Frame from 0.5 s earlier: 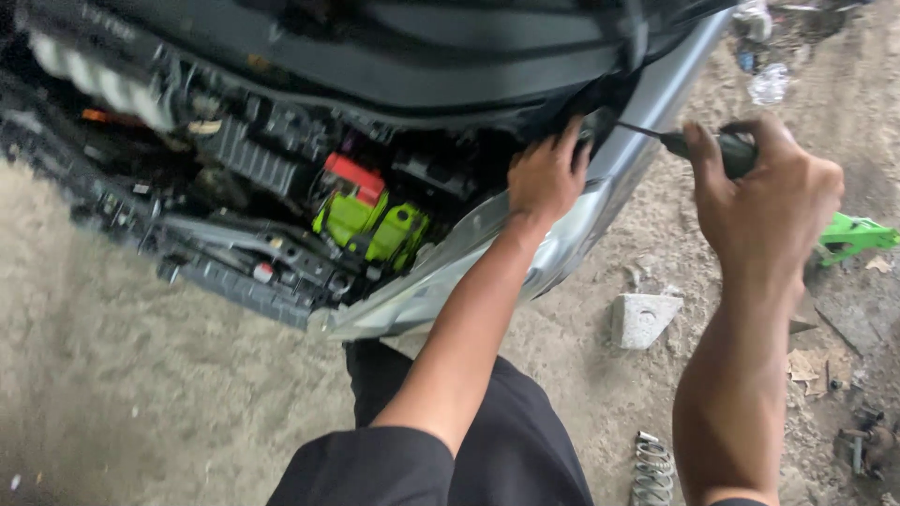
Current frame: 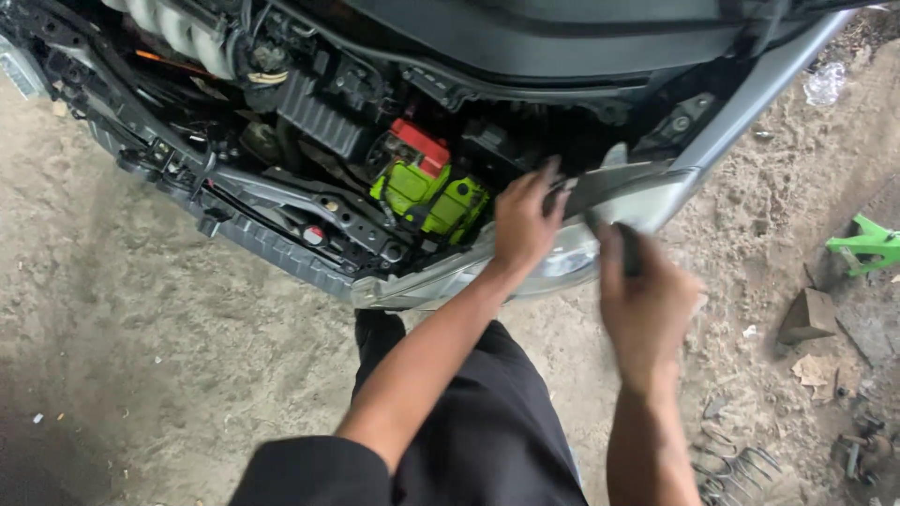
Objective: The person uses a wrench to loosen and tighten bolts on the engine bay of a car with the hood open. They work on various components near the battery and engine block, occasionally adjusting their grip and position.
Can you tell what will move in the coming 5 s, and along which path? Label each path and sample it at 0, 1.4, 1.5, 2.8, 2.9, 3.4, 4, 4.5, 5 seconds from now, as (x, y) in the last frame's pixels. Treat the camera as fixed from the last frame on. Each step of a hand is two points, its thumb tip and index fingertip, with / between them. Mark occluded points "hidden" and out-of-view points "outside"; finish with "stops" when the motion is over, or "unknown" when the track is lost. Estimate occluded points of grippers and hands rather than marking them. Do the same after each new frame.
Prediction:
dark-handled screwdriver: (607, 235) (372, 240) (372, 231) (378, 206) (374, 208) (362, 243) (352, 255) (348, 255) (349, 237)
left hand: (566, 190)/(558, 159) (379, 224)/(374, 217) (379, 222)/(375, 218) (394, 219)/(393, 216) (392, 222)/(392, 220) (382, 230)/(387, 218) (362, 244)/(360, 226) (362, 237)/(363, 228) (366, 244)/(365, 233)
right hand: (606, 233)/(608, 228) (358, 247)/(387, 248) (362, 232)/(391, 245) (373, 215)/(400, 192) (372, 200)/(398, 206) (349, 261)/(374, 241) (348, 277)/(362, 261) (342, 278)/(358, 262) (336, 248)/(356, 261)

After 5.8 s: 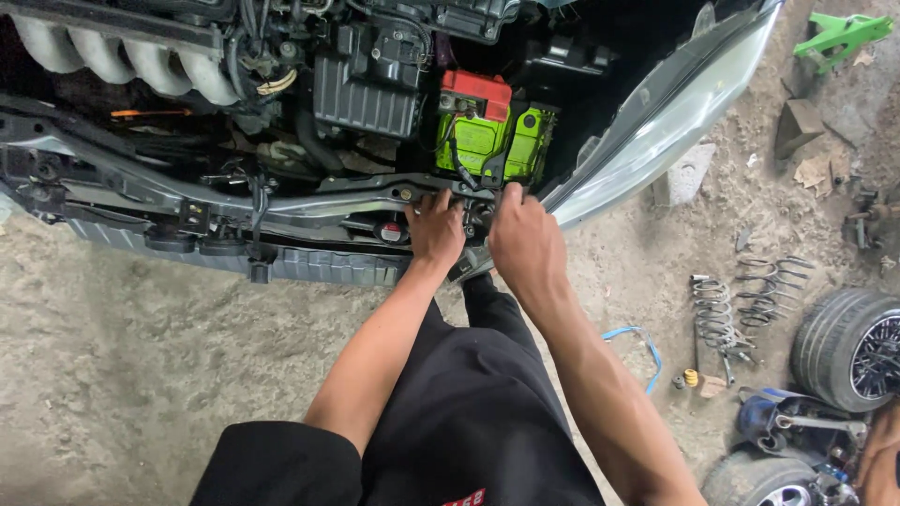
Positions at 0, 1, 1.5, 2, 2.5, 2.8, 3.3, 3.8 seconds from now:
dark-handled screwdriver: (496, 201) (524, 266) (512, 257) (508, 255) (504, 243) (506, 243) (514, 281) (482, 293)
left hand: (459, 212)/(458, 208) (455, 233)/(463, 207) (457, 232)/(463, 206) (480, 242)/(472, 255) (475, 232)/(477, 238) (493, 229)/(487, 233) (498, 232)/(481, 239) (469, 239)/(464, 241)
right hand: (497, 220)/(512, 208) (525, 284)/(529, 266) (510, 274)/(513, 262) (502, 267)/(511, 262) (494, 265)/(507, 235) (506, 241)/(515, 249) (514, 288)/(528, 292) (482, 307)/(489, 305)

